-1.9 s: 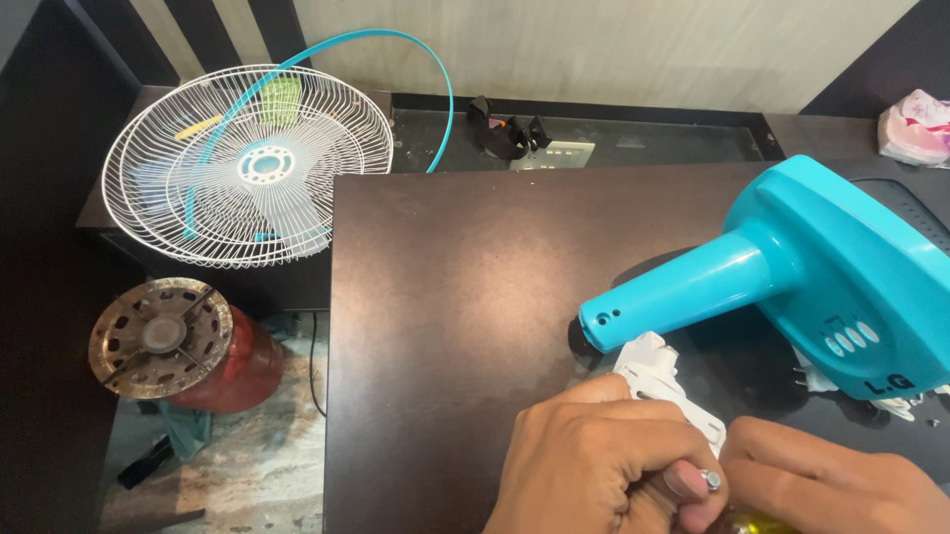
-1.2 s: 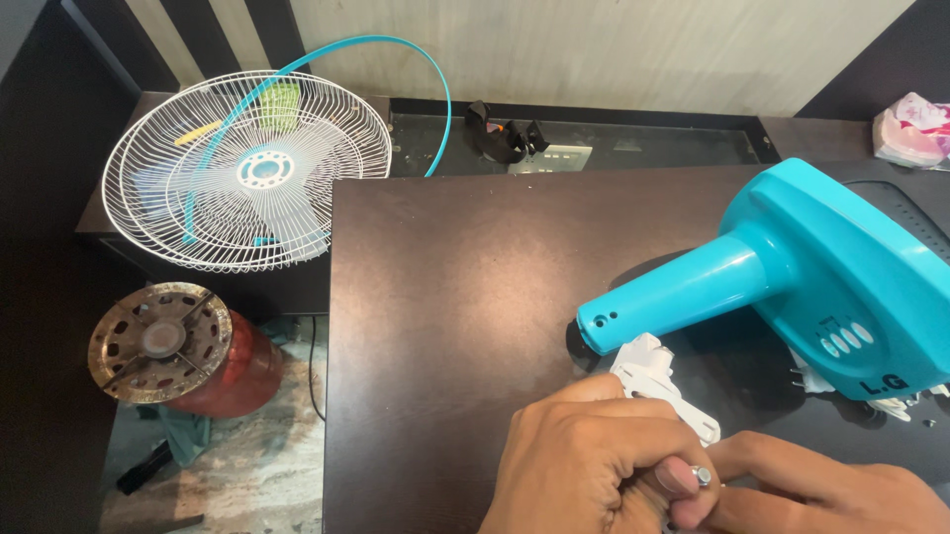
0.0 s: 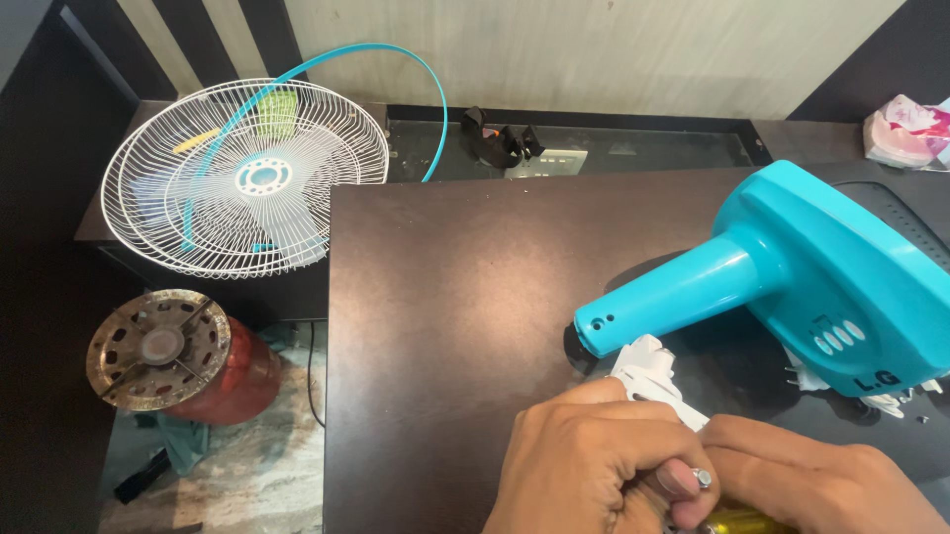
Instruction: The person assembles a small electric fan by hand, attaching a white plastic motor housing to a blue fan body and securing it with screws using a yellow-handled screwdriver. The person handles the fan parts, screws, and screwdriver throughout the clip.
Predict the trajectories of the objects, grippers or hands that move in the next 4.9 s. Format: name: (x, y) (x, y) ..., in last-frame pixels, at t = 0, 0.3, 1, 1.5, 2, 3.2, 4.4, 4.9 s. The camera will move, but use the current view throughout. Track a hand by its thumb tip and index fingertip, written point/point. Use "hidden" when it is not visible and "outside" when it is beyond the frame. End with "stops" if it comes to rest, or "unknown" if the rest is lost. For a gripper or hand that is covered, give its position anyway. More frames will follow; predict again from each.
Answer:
white plastic motor housing: (667, 409) (666, 405) (665, 404) (671, 411) (672, 417) (687, 426) (697, 423) (683, 421)
yellow-handled screwdriver: (742, 522) (774, 522) (708, 526) (743, 492) (740, 482) (849, 482) (806, 438) (789, 455)
left hand: (693, 474)/(681, 510) (696, 454)/(679, 499) (688, 449)/(669, 494) (685, 481)/(680, 499) (668, 457)/(686, 474) (701, 479)/(680, 492) (714, 468)/(695, 494) (690, 497)/(678, 472)
right hand: (717, 528)/(689, 475) outside/(694, 501) (677, 483)/(695, 471) (706, 527)/(696, 477) (702, 506)/(687, 467) (861, 440)/(783, 432) (851, 432)/(816, 381) (828, 458)/(799, 390)

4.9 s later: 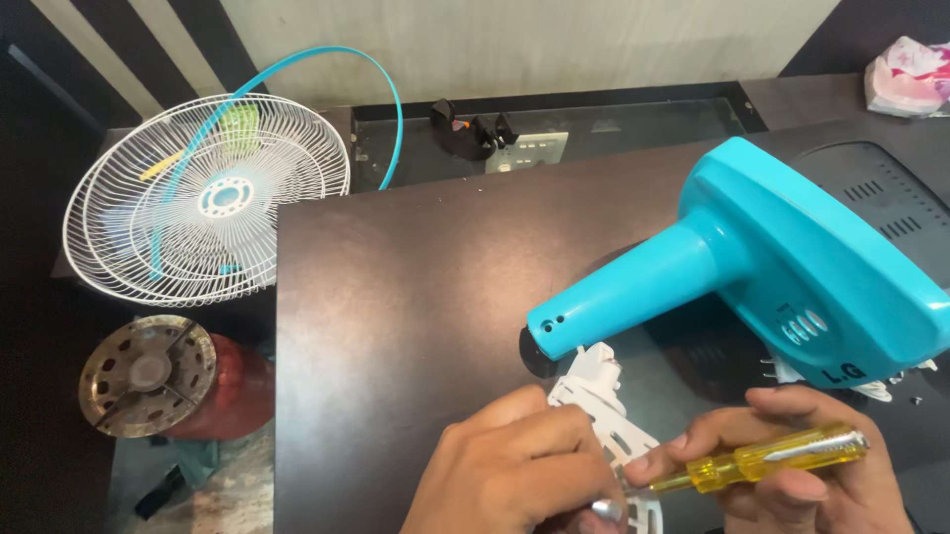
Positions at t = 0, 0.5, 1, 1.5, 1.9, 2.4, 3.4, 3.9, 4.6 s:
yellow-handled screwdriver: (750, 463) (749, 475) (747, 471) (750, 470) (751, 467) (761, 497) (701, 529) outside outside
left hand: (620, 527)/(608, 501) (621, 527)/(611, 516) (611, 518)/(606, 513) (621, 513)/(606, 510) (624, 507)/(603, 513) (627, 510)/(608, 506) (643, 519)/(620, 497) (643, 519)/(622, 501) (630, 526)/(614, 511)
right hand: (789, 465)/(760, 389) (774, 475)/(744, 399) (780, 477)/(751, 401) (779, 476)/(755, 404) (772, 467)/(753, 389) (782, 492)/(765, 411) outside/(649, 519) outside/(699, 512) outside

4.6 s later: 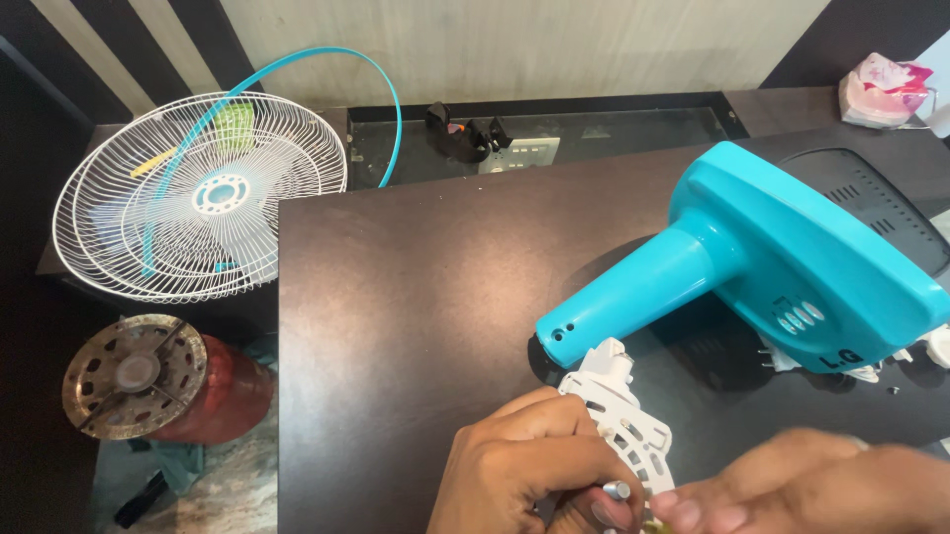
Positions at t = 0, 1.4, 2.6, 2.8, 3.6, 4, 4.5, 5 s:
white plastic motor housing: (623, 442) (628, 445) (627, 440) (621, 425) (632, 446) (632, 449) (638, 454) (649, 468)
yellow-handled screwdriver: (656, 525) (725, 527) (680, 523) (676, 526) (699, 523) (714, 515) (701, 505) (719, 488)
left hand: (643, 503)/(624, 493) (653, 495)/(630, 495) (645, 478)/(626, 486) (650, 486)/(625, 473) (644, 475)/(630, 484) (646, 478)/(630, 492) (646, 466)/(631, 489) (629, 475)/(647, 470)
right hand: outside/(736, 531) outside/(746, 528) (767, 527)/(730, 519) (742, 524)/(711, 507) (779, 531)/(748, 516) (749, 516)/(742, 477) outside/(724, 489) (702, 531)/(720, 434)

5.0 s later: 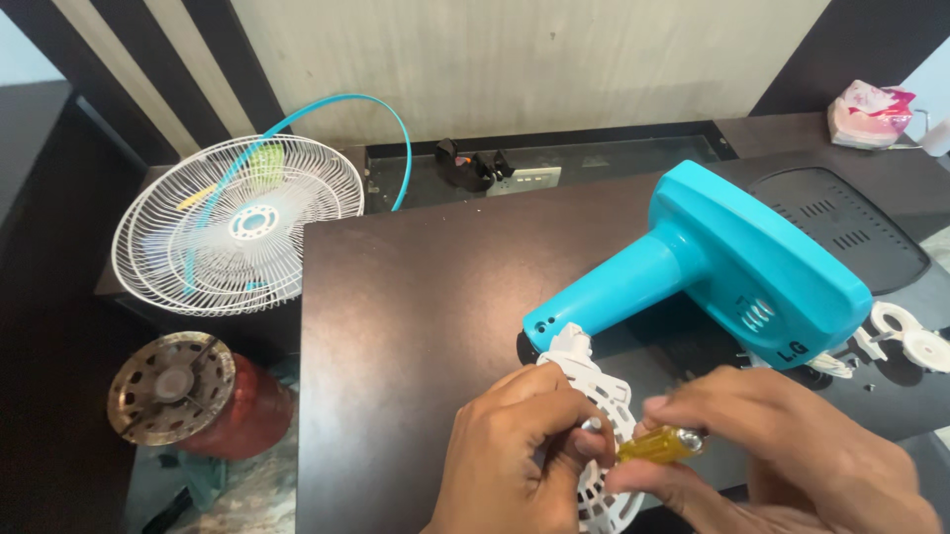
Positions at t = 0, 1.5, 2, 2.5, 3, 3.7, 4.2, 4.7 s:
white plastic motor housing: (600, 430) (608, 469) (605, 467) (609, 473) (610, 476) (605, 473) (602, 471) (556, 445)
yellow-handled screwdriver: (658, 445) (659, 455) (648, 441) (679, 439) (670, 428) (654, 427) (671, 425) (729, 367)
left hand: (584, 437)/(597, 431) (609, 413)/(618, 401) (619, 415)/(608, 414) (574, 460)/(603, 385) (571, 466)/(600, 385) (568, 454)/(594, 393) (562, 464)/(596, 399) (623, 520)/(490, 378)
right hand: (646, 485)/(657, 398) (684, 460)/(666, 428) (668, 441)/(664, 399) (690, 442)/(695, 389) (669, 427)/(679, 380) (664, 434)/(659, 384) (655, 430)/(672, 388) (737, 355)/(766, 307)

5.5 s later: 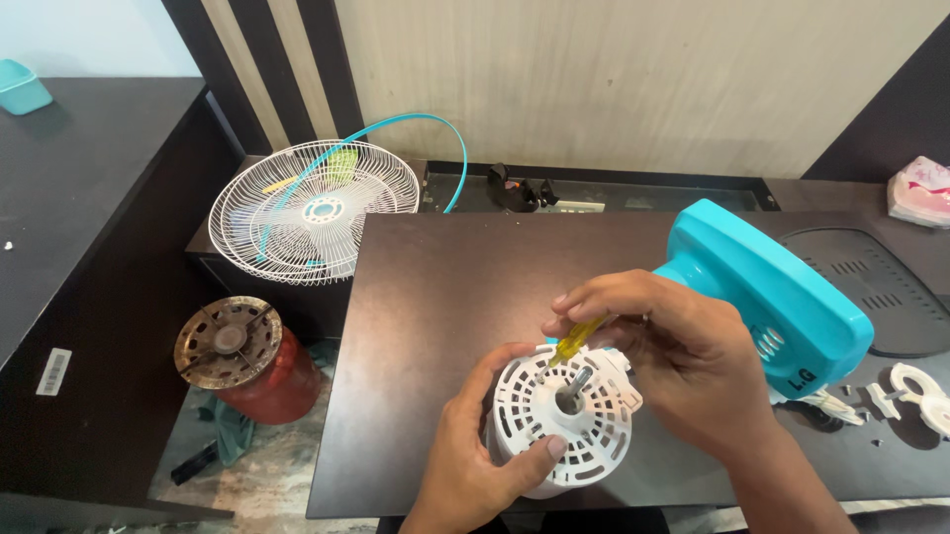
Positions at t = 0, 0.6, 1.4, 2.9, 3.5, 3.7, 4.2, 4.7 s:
yellow-handled screwdriver: (576, 338) (568, 353) (552, 352) (873, 372) (853, 402) (855, 404) outside (701, 424)
small metal screw: hidden hidden hidden hidden hidden hidden (862, 394) (609, 384)
left hand: (559, 446)/(534, 350) (558, 446)/(532, 352) (555, 444)/(535, 353) (580, 514)/(524, 370) (609, 493)/(499, 368) (609, 499)/(508, 377) (568, 501)/(529, 369) (549, 499)/(511, 375)
right hand: (611, 341)/(582, 317) (577, 376)/(568, 333) (583, 345)/(560, 313) (853, 370)/(849, 345) (825, 397)/(828, 390) (837, 410)/(832, 394) (881, 418)/(878, 403) (653, 414)/(624, 385)

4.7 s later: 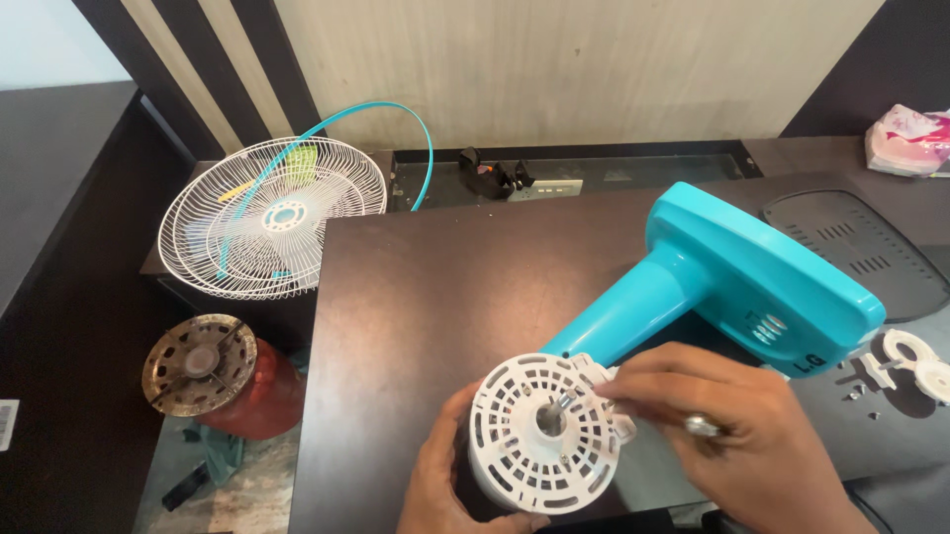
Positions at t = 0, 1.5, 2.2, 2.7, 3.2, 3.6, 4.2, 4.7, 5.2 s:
white plastic motor housing: (545, 433) (556, 453) (552, 443) (555, 452) (558, 454) (561, 456) (566, 454) (555, 450) (536, 462)
yellow-handled screwdriver: (698, 426) (674, 462) (739, 424) (679, 464) (668, 471) (673, 480) (675, 485) (669, 482) (659, 485)
small metal screw: (597, 389) (599, 442) (663, 402) (631, 429) (625, 434) (631, 445) (632, 446) (627, 444) (617, 443)
left hand: (543, 517)/(492, 383) (520, 501)/(502, 400) (525, 491)/(499, 391) (520, 448)/(530, 398) (540, 437)/(533, 401) (547, 447)/(532, 441) (552, 448)/(558, 426) (579, 464)/(570, 468) (571, 525)/(585, 515)
right hand: (646, 417)/(613, 390) (641, 461)/(614, 435) (670, 396)/(664, 393) (633, 421)/(627, 414) (634, 420)/(624, 418) (631, 430)/(626, 423) (634, 432)/(632, 426) (623, 442)/(628, 428) (620, 430)/(619, 426)

